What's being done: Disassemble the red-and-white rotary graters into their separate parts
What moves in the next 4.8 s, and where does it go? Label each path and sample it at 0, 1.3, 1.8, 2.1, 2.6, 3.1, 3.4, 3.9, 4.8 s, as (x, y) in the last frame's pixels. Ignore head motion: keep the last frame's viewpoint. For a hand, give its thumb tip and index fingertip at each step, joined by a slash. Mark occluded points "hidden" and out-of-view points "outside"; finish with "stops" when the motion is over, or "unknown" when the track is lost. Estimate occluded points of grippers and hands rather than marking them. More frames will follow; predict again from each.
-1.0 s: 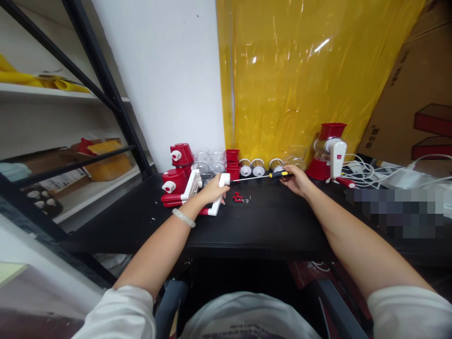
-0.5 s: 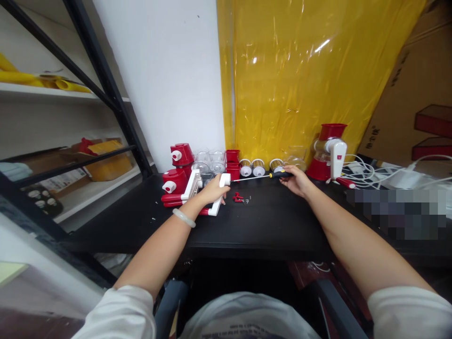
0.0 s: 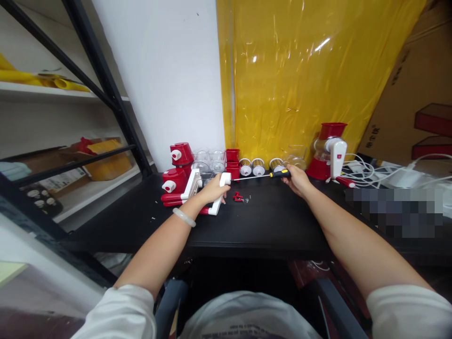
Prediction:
black-and-yellow screwdriver: (269, 175) (272, 179) (271, 179) (275, 175) (276, 164) (275, 167) (271, 169) (270, 167) (276, 165)
white crank handle with red grip: (220, 194) (222, 194) (223, 194) (225, 194) (221, 185) (217, 173) (212, 173) (213, 173) (220, 171)
left hand: (231, 189)/(228, 179) (235, 194)/(233, 181) (236, 196)/(234, 183) (237, 196)/(237, 184) (231, 179)/(229, 170) (235, 172)/(221, 160) (236, 174)/(214, 163) (232, 172)/(213, 164) (236, 175)/(220, 159)
right hand: (285, 163)/(285, 170) (288, 167)/(288, 172) (285, 165)/(285, 167) (291, 162)/(294, 166) (299, 158)/(299, 161) (295, 156)/(296, 162) (293, 157)/(295, 162) (294, 153)/(294, 160) (303, 157)/(302, 158)

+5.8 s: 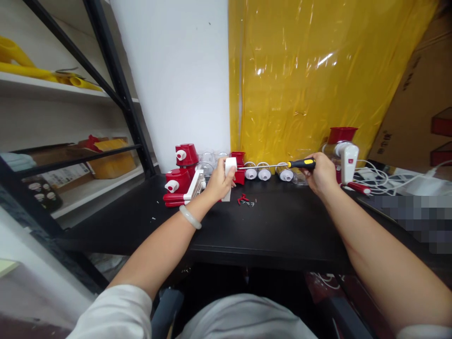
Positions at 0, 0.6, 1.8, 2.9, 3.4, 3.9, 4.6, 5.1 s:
left hand: (235, 168)/(233, 163) (233, 165)/(232, 167) (231, 162)/(231, 169) (231, 164)/(230, 171) stops

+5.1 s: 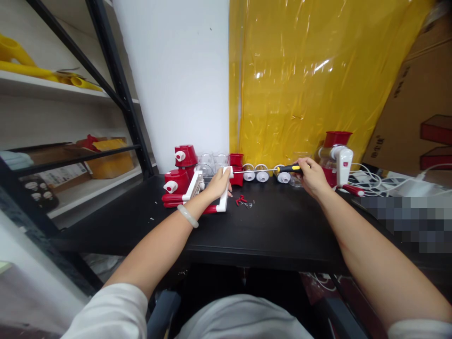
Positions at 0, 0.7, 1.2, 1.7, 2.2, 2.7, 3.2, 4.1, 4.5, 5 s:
right hand: (296, 158)/(297, 165) (296, 159)/(298, 160) (295, 158)/(295, 166) (293, 161)/(293, 170) (293, 159)/(294, 165) (293, 160)/(295, 163) (293, 163)/(295, 162) (290, 167)/(294, 165) (291, 165)/(290, 179) (288, 164)/(291, 176)

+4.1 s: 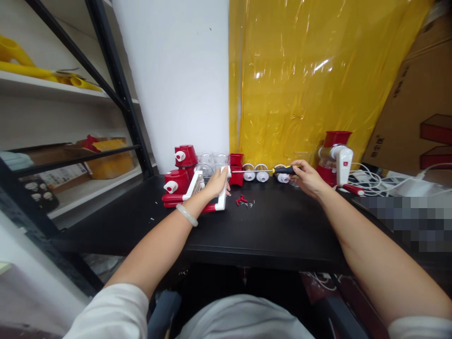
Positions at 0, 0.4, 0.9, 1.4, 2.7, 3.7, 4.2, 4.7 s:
right hand: (290, 166)/(294, 165) (291, 164)/(290, 178) (288, 164)/(291, 176) (290, 163)/(289, 171) (287, 164)/(288, 175) (288, 165)/(292, 165) (289, 165)/(291, 182) (287, 164)/(290, 174)

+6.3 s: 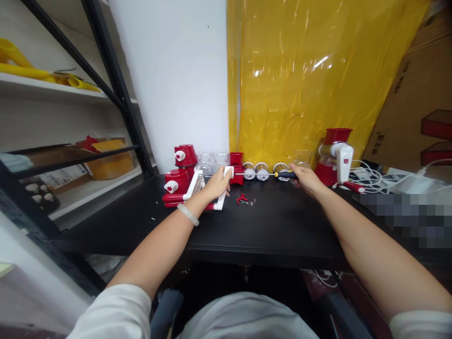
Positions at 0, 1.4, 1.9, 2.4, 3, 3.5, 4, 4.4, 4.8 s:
right hand: (288, 163)/(291, 175) (286, 163)/(290, 175) (286, 168)/(289, 167) (282, 163)/(283, 175) (289, 164)/(291, 169) (291, 165)/(289, 175) (291, 162)/(292, 175) (287, 164)/(291, 173) (288, 161)/(294, 164)

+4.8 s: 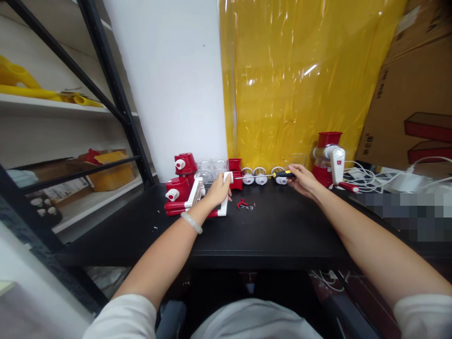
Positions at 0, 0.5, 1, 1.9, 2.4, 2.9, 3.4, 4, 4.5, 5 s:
right hand: (285, 165)/(290, 168) (291, 162)/(292, 167) (288, 163)/(290, 170) (293, 161)/(291, 168) (286, 168)/(289, 170) (289, 172)/(292, 170) (286, 168)/(288, 172) (291, 174)/(292, 166) (285, 169)/(285, 177) (286, 174)/(287, 171)

